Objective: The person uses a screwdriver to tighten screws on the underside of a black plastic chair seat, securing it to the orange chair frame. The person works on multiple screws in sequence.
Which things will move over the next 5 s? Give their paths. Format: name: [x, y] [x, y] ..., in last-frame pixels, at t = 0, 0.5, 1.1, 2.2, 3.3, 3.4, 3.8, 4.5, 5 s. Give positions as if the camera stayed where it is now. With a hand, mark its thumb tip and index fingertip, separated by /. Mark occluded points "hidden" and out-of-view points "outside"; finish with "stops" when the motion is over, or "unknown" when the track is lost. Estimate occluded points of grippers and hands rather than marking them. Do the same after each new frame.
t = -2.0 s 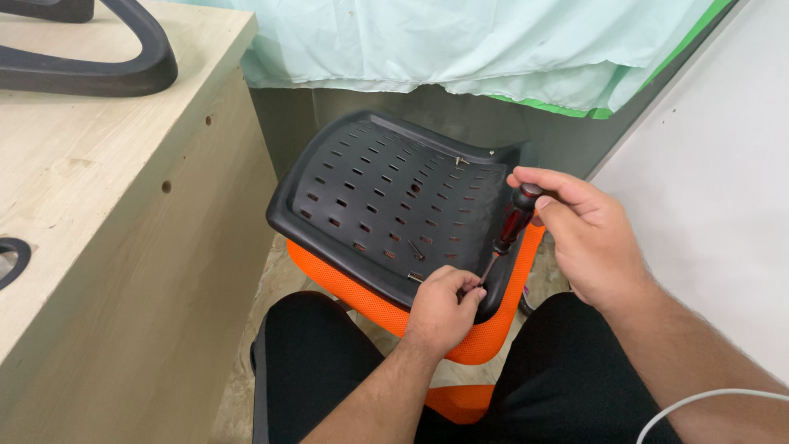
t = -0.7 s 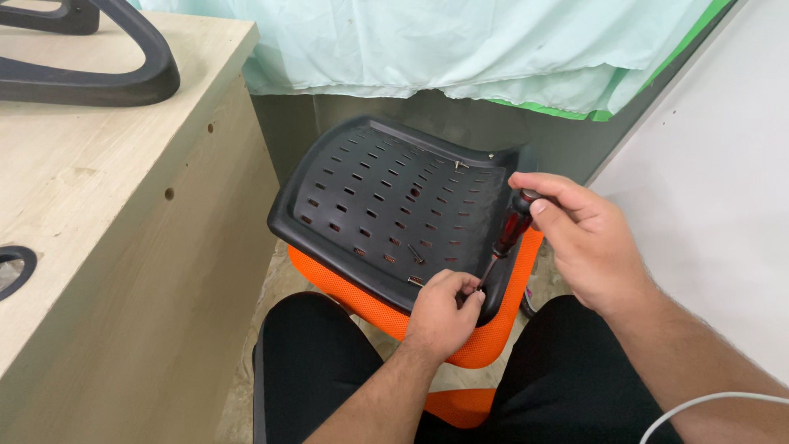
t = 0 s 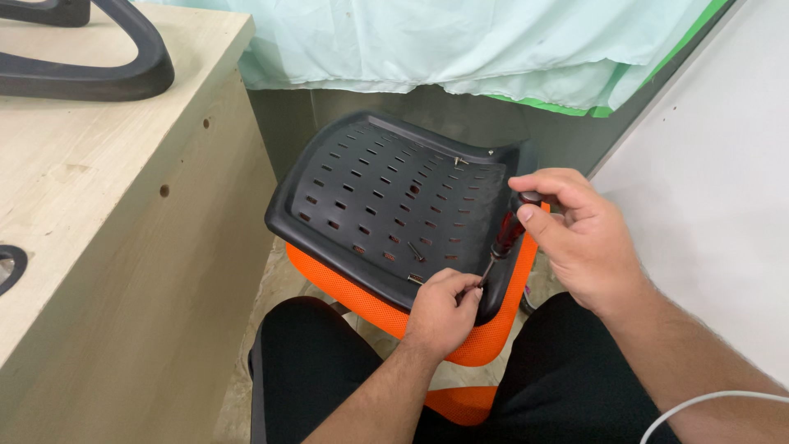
right hand: [523, 209]/[510, 185] [538, 203]/[519, 181] [530, 201]/[515, 178] [525, 208]/[510, 179] [519, 210]/[512, 189] [529, 207]/[515, 180] [537, 208]/[516, 184] [538, 205]/[517, 182] [524, 204]/[514, 178]

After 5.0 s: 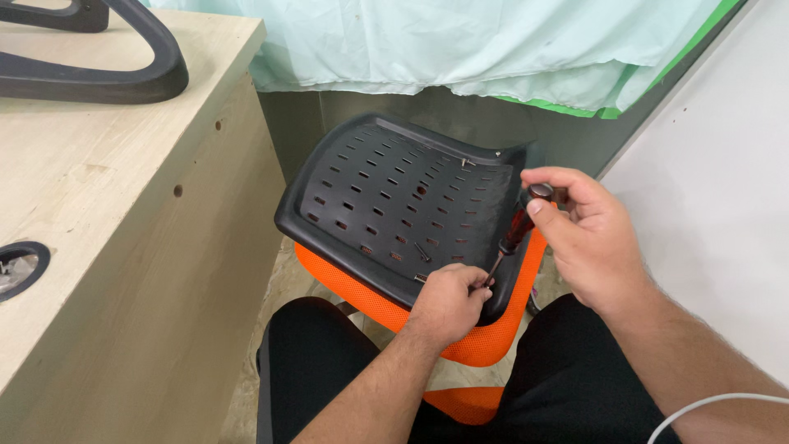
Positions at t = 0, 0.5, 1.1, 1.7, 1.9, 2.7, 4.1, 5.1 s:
red and black handled screwdriver: [520, 224] [516, 225] [520, 222] [516, 222] [512, 225] [511, 227] [523, 235] [502, 255]
left hand: [489, 292]/[489, 281] [486, 291]/[484, 280] [485, 294]/[480, 286] [492, 290]/[481, 285] [494, 290]/[480, 287] [490, 293]/[486, 288] [462, 276]/[460, 263] [431, 258]/[422, 249]
right hand: [530, 203]/[521, 178] [532, 205]/[520, 181] [540, 201]/[527, 172] [535, 196]/[518, 168] [536, 201]/[512, 178] [514, 217]/[507, 182] [531, 244]/[530, 227] [509, 259]/[505, 251]

